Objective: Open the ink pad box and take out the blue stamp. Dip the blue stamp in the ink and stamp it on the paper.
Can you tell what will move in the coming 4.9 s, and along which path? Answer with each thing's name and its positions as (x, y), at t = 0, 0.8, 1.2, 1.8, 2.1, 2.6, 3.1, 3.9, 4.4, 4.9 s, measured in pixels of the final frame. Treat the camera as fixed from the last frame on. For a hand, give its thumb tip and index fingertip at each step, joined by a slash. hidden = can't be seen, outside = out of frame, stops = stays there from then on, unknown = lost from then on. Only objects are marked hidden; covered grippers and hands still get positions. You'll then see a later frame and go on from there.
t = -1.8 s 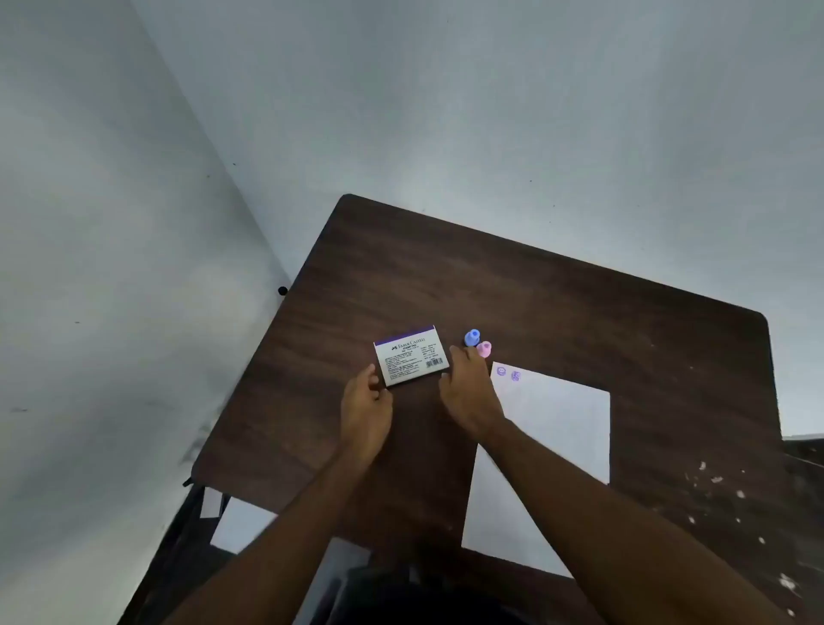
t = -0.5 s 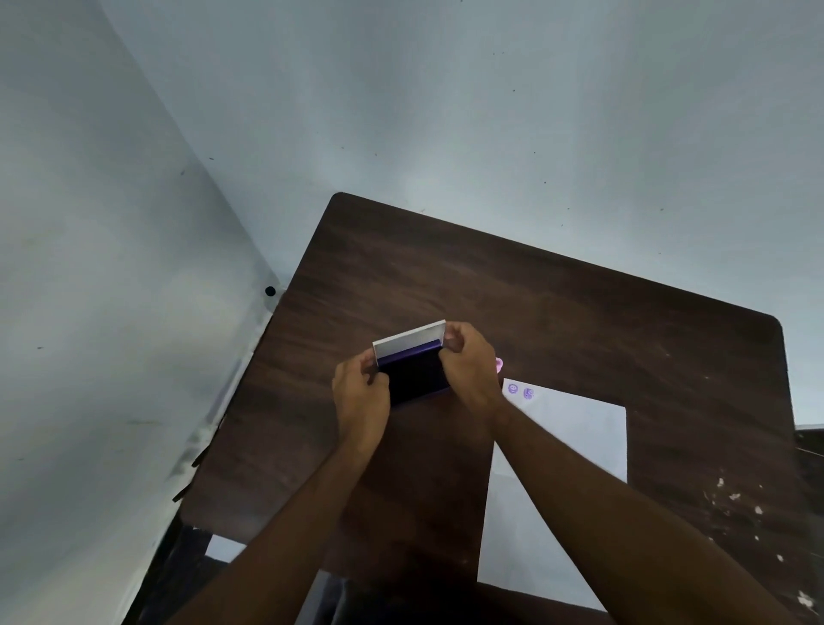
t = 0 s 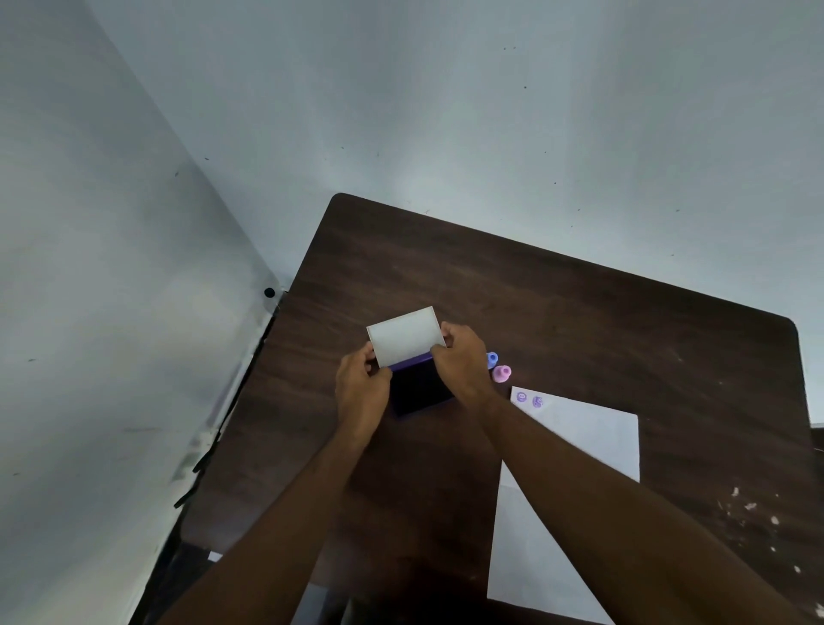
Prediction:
small blue stamp: (492, 360) (492, 360) (489, 360) (492, 357) (487, 369) (473, 365) (467, 366) (457, 368) (436, 382) (416, 384)
round blue stamp cap: hidden hidden hidden hidden (477, 370) (429, 376) (375, 405) stops
left hand: (384, 369)/(373, 344) (430, 357)/(436, 358) (437, 363)/(441, 361) (462, 358)/(463, 348) (478, 373)/(475, 359) (436, 390)/(427, 366) (376, 417)/(373, 398) (408, 409)/(384, 370) (423, 418)/(389, 366) (418, 413)/(389, 363)
right hand: (438, 344)/(441, 328) (502, 337)/(501, 348) (486, 351)/(497, 361) (495, 355)/(497, 353) (493, 366)/(490, 362) (484, 359)/(465, 361) (471, 367)/(456, 360) (467, 363)/(453, 362) (431, 381)/(436, 374) (415, 401)/(412, 374)

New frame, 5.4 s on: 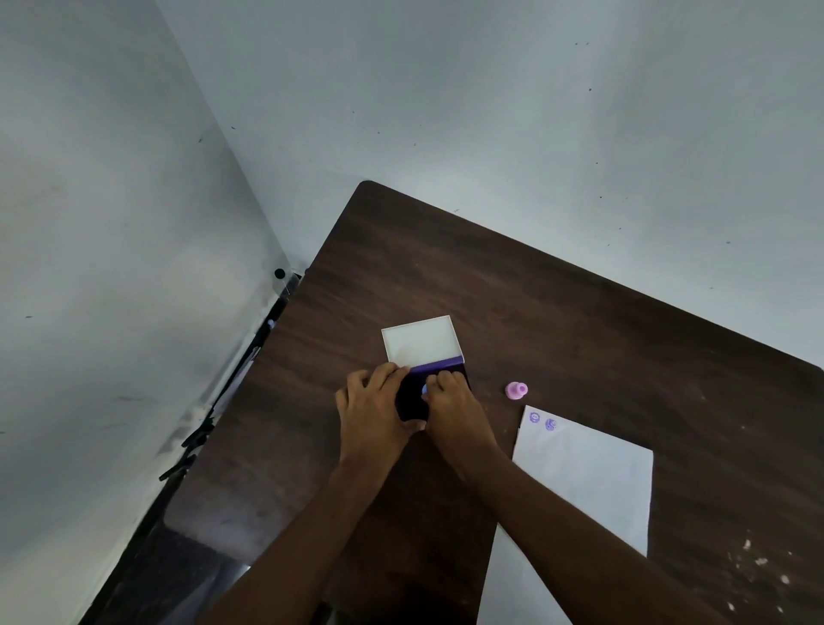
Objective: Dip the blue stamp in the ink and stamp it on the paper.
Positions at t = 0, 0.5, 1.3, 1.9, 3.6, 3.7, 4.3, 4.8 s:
small blue stamp: (425, 390) (424, 393) (591, 438) (569, 434) (568, 431) (570, 431) (598, 458) (533, 435)
left hand: (423, 422)/(400, 365) (422, 421)/(403, 366) (552, 452)/(534, 423) (553, 444)/(531, 410) (552, 446)/(565, 425) (550, 446)/(561, 421) (559, 450)/(544, 406) (468, 431)/(456, 410)
right hand: (421, 410)/(421, 380) (421, 409)/(422, 380) (587, 438)/(589, 442) (563, 437)/(571, 435) (556, 427)/(571, 435) (561, 429)/(573, 436) (594, 454)/(600, 457) (532, 439)/(540, 435)

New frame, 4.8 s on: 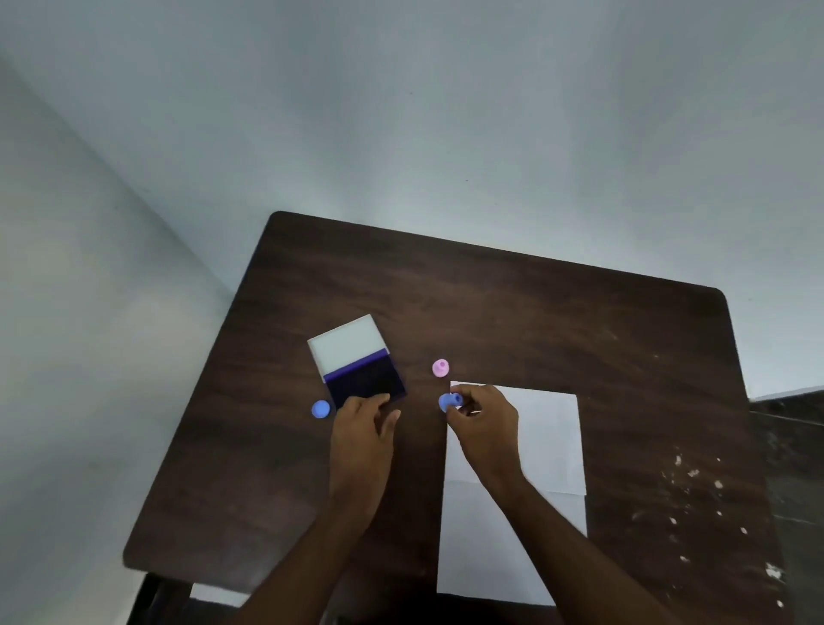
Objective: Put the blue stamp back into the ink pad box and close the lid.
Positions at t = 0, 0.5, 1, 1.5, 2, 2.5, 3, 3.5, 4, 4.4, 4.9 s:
small blue stamp: (451, 401) (364, 396) (356, 397) (356, 395) (336, 395) (332, 393) (329, 393) (332, 394) (339, 385) (384, 358) (429, 348)
round blue stamp cap: (321, 410) (321, 410) (319, 410) (317, 411) (313, 409) (318, 398) (319, 395) (324, 395) (329, 387) (377, 358) hidden
left hand: (390, 411)/(380, 395) (314, 421)/(303, 404) (326, 424)/(309, 400) (325, 415)/(317, 402) (328, 417)/(311, 400) (324, 411)/(317, 387) (327, 407)/(316, 384) (338, 410)/(322, 386) (337, 405)/(320, 367) (358, 393)/(346, 372) (403, 367)/(405, 357)
right hand: (450, 404)/(458, 400) (366, 401)/(374, 386) (354, 400)/(364, 385) (354, 399)/(364, 385) (334, 400)/(343, 382) (331, 398)/(333, 385) (337, 391)/(332, 387) (339, 387)/(335, 386) (347, 383)/(341, 379) (394, 358)/(397, 349) (430, 345)/(437, 339)

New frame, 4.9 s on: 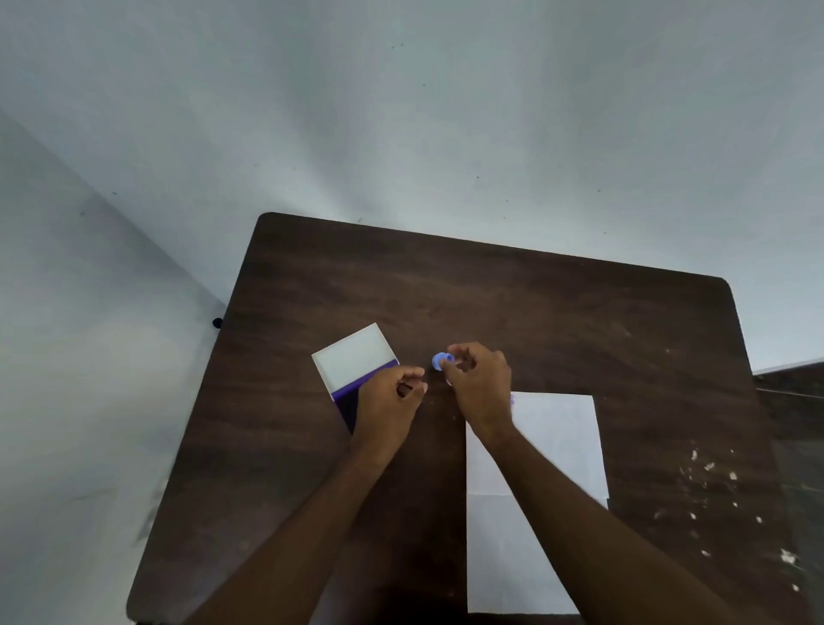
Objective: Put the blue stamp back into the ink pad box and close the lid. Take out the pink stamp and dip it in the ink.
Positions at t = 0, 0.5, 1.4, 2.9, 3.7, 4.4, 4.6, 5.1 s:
small pink stamp: (452, 379) (452, 379) (433, 381) (360, 399) (363, 408) (366, 398) (373, 394) (366, 408)
round pink stamp cap: hidden hidden (425, 380) (316, 436) hidden hidden hidden hidden
left hand: (418, 384)/(417, 373) (402, 390)/(404, 380) (425, 380)/(420, 372) (320, 443)/(312, 427) (364, 426)/(349, 401) (368, 419)/(346, 394) (362, 429)/(333, 390) (372, 447)/(337, 391)
right hand: (444, 359)/(450, 351) (431, 364)/(442, 354) (433, 377)/(435, 376) (365, 404)/(351, 402) (368, 407)/(348, 402) (372, 393)/(362, 395) (363, 392)/(371, 396) (364, 421)/(359, 399)

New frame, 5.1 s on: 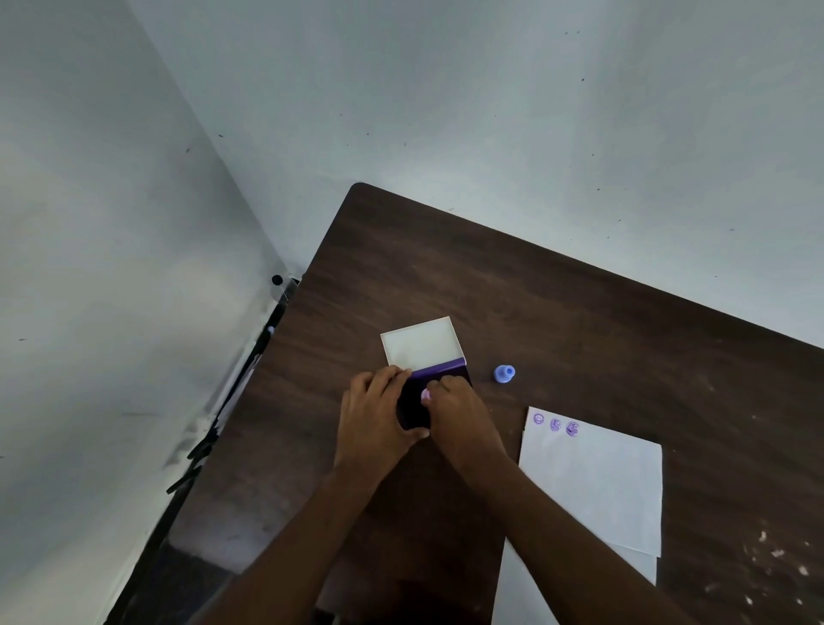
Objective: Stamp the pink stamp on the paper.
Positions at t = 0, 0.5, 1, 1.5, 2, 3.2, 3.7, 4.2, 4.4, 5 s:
small pink stamp: (426, 397) (424, 396) (425, 394) (591, 442) (606, 445) (592, 437) (587, 432) (588, 433) (586, 433) (657, 446)
left hand: (427, 437)/(403, 374) (426, 431)/(401, 373) (429, 429)/(407, 375) (530, 463)/(520, 432) (586, 448)/(565, 409) (587, 449)/(561, 410) (582, 450)/(554, 411) (581, 449)/(549, 409) (579, 450)/(550, 412) (587, 455)/(572, 413)
right hand: (424, 411)/(422, 387) (421, 418)/(421, 382) (422, 413)/(422, 383) (586, 439)/(581, 443) (607, 443)/(603, 443) (596, 434)/(587, 433) (577, 441)/(579, 433) (582, 443)/(584, 431) (582, 445)/(583, 433) (655, 442)/(654, 445)

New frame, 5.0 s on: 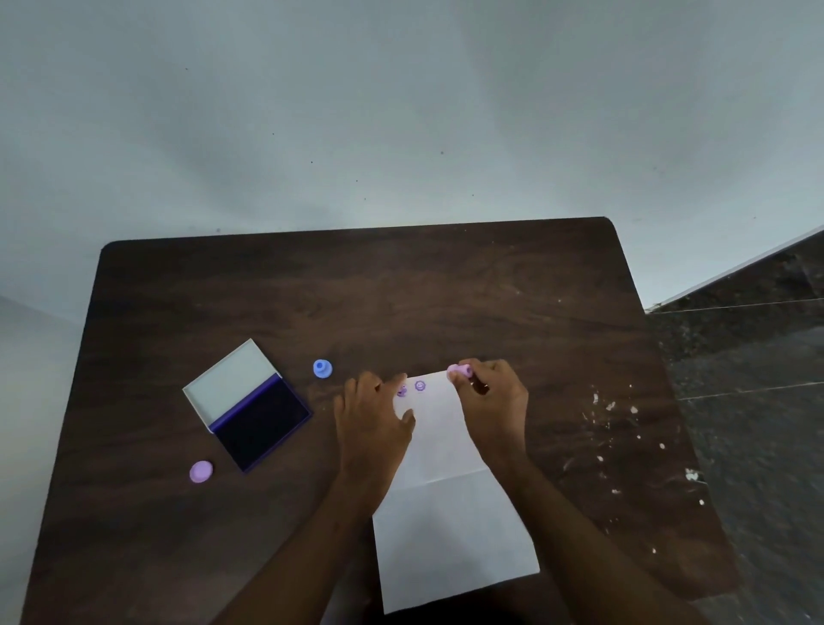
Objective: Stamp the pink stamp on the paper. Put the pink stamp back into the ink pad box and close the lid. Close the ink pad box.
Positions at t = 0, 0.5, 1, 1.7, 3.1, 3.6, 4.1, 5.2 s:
small pink stamp: (460, 371) (373, 381) (240, 408) (205, 433) (186, 441) (192, 439) (277, 406) (347, 376)
round pink stamp cap: (201, 472) (201, 472) (201, 472) (193, 473) (183, 442) (189, 440) (274, 405) hidden
left hand: (416, 407)/(393, 374) (301, 438)/(295, 430) (188, 479)/(165, 466) (197, 482)/(182, 467) (194, 450)/(168, 439) (199, 452)/(180, 433) (248, 435)/(233, 411) (315, 389)/(314, 388)
right hand: (455, 368)/(458, 371) (372, 382)/(374, 374) (247, 409)/(240, 407) (214, 434)/(206, 432) (198, 440)/(194, 439) (200, 438)/(197, 436) (277, 403)/(288, 397) (339, 376)/(352, 365)

